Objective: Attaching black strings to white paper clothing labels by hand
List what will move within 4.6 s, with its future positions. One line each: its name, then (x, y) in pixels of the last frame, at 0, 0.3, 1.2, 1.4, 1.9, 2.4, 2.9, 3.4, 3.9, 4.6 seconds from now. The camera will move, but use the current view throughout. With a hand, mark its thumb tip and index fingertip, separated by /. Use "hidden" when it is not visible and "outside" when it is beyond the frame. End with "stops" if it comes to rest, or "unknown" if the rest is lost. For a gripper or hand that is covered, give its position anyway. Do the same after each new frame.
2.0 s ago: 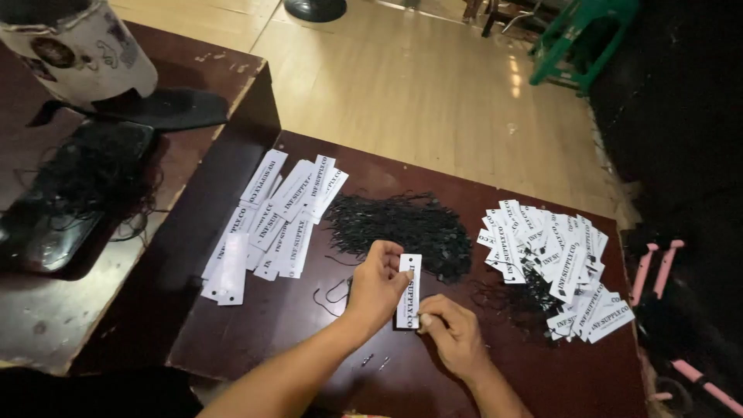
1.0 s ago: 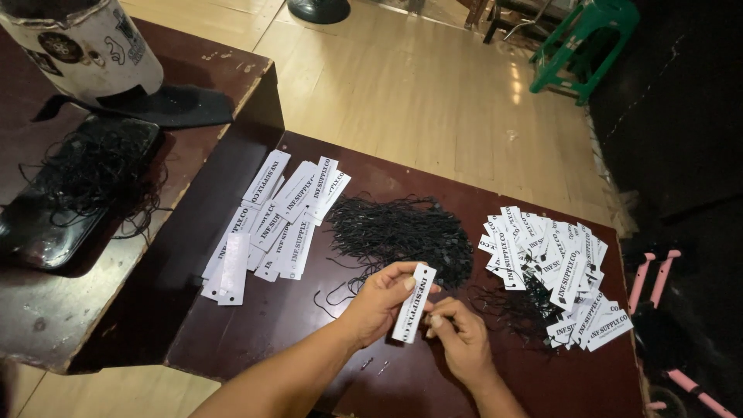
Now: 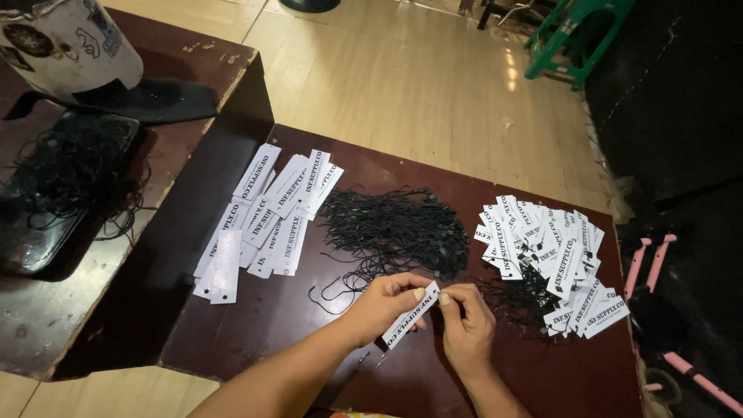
white paper clothing label: (411, 315) (411, 316) (436, 330) (428, 325) (430, 329) (401, 326) (437, 285) (457, 273) (464, 268) (495, 266)
thin black string: (440, 294) (437, 294) (427, 297) (426, 298) (426, 299) (420, 303) (424, 296) (431, 298) (445, 301) (471, 296)
left hand: (425, 292)/(437, 289) (428, 293)/(437, 291) (426, 298)/(422, 295) (425, 297)/(424, 300) (426, 298)/(420, 306) (423, 294)/(414, 303) (411, 276)/(406, 284) (404, 275)/(404, 278) (399, 273)/(388, 281) (405, 276)/(389, 288)
right hand: (445, 295)/(441, 296) (443, 295)/(440, 296) (431, 307)/(428, 300) (438, 302)/(431, 301) (437, 306)/(429, 308) (422, 314)/(426, 289) (439, 304)/(442, 305) (454, 295)/(454, 300) (459, 292)/(457, 295) (485, 288)/(479, 291)

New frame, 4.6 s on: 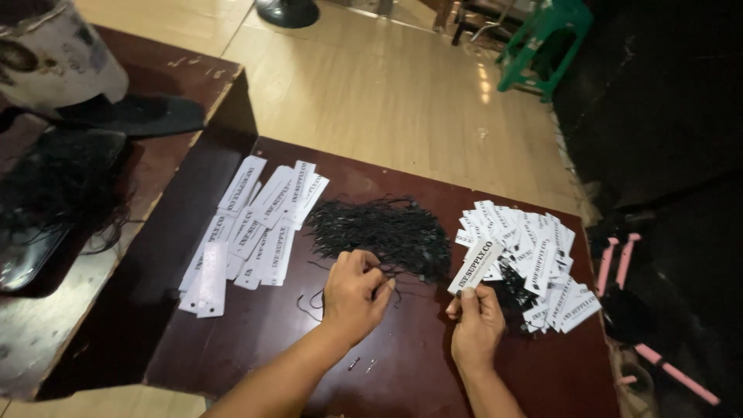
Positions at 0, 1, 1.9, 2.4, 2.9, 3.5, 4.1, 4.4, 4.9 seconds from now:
white paper clothing label: (476, 267) (586, 303) (580, 315) stops
thin black string: hidden hidden (391, 288) (394, 285) (404, 297) (431, 286) (410, 299) (395, 309) (403, 302)
left hand: (391, 281)/(376, 293) (407, 299)/(403, 307) (372, 264)/(380, 258) (384, 275)/(389, 268) (397, 304)/(411, 288) (370, 264)/(377, 265) (394, 288)/(396, 276) (401, 305)/(410, 275) (402, 301)/(391, 305)
right hand: (468, 289)/(463, 292) (574, 327)/(587, 320) (405, 298)/(401, 296) (399, 300)/(405, 305) (412, 301)/(415, 306) (456, 287)/(457, 280) (422, 305)/(421, 294) (401, 314)/(402, 302) (405, 303)/(407, 310)

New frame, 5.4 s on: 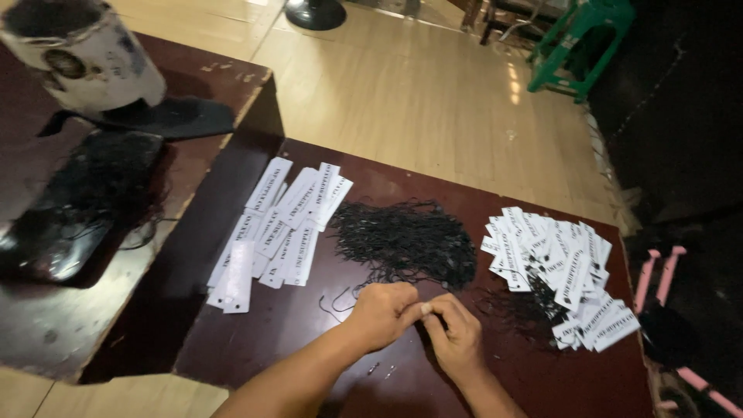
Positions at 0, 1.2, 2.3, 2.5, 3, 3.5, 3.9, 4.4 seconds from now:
white paper clothing label: (324, 190) (285, 187) (417, 310) (412, 311) (418, 331) (413, 337) (425, 335) (437, 342)
thin black string: (424, 309) (422, 313) (426, 324) (431, 313) (435, 305) (427, 307) stops
left hand: (427, 304)/(405, 311) (279, 212)/(276, 221) (419, 286)/(415, 286) (419, 285)/(417, 282) (434, 308)/(432, 304) (423, 303)/(421, 310) stops

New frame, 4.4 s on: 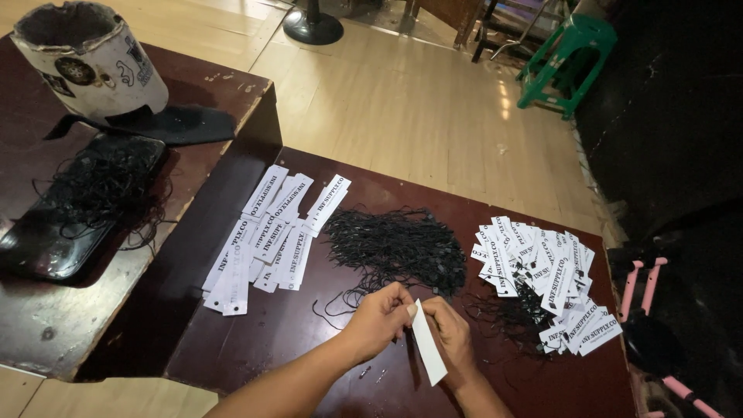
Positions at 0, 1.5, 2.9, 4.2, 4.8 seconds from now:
white paper clothing label: (427, 344) (413, 299) (533, 311) (581, 326) (581, 326)
thin black string: (418, 309) (402, 310) (508, 355) hidden hidden
thin black string: hidden hidden hidden (424, 289) (399, 293)
left hand: (414, 307)/(410, 314) (376, 264)/(368, 269) (427, 333)/(430, 327) (406, 300)/(413, 296) (387, 277)/(394, 271)
right hand: (422, 313)/(414, 319) (427, 315)/(431, 315) (525, 347)/(536, 343) (441, 302)/(438, 291) (408, 318)/(405, 299)

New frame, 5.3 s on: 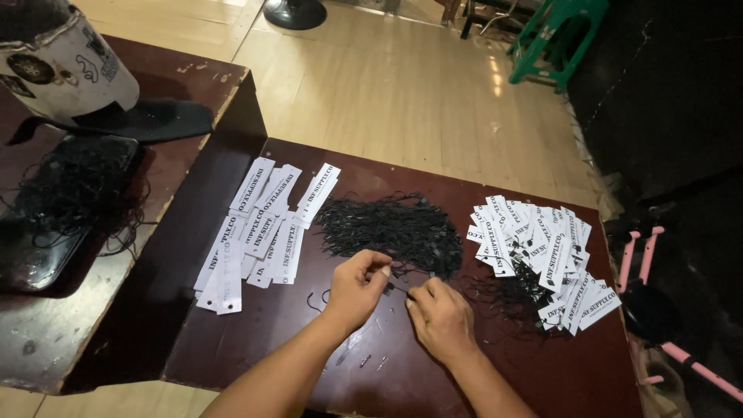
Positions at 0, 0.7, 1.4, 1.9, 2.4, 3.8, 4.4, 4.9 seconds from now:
thin black string: (399, 288) (405, 290) (414, 292) (410, 288) (413, 291) (413, 294) (413, 299) (421, 302)
left hand: (387, 268)/(392, 264) (392, 290)/(384, 289) (408, 287)/(401, 294) (402, 282)/(395, 287) (407, 286)/(398, 290) (410, 286)/(402, 292) (410, 289)/(401, 294) (391, 269)/(392, 272)
right hand: (410, 300)/(412, 295) (420, 292)/(426, 298) (426, 294)/(423, 292) (424, 295)/(420, 278) (425, 291)/(425, 296) (419, 299)/(420, 304) (422, 296)/(421, 305) (441, 292)/(435, 304)

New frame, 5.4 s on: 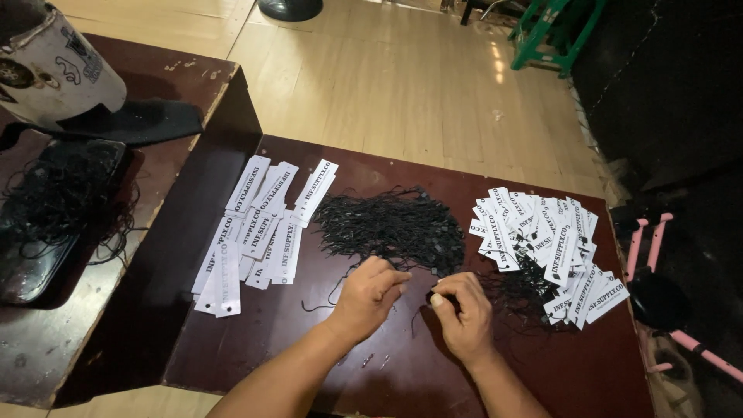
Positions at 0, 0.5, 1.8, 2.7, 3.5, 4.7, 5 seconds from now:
white paper clothing label: (226, 280) (226, 280) hidden hidden (224, 251) (402, 267) (413, 281)
left hand: (405, 283)/(408, 277) (412, 301)/(420, 285) (268, 249)/(251, 239) (231, 269)/(229, 256) (233, 255)/(236, 234) (378, 244)/(373, 245) (401, 273)/(400, 261)
right hand: (438, 295)/(436, 296) (415, 305)/(414, 303) (423, 296)/(422, 303) (418, 299)/(419, 306) (423, 293)/(424, 299) (434, 291)/(432, 296) (447, 285)/(445, 286)

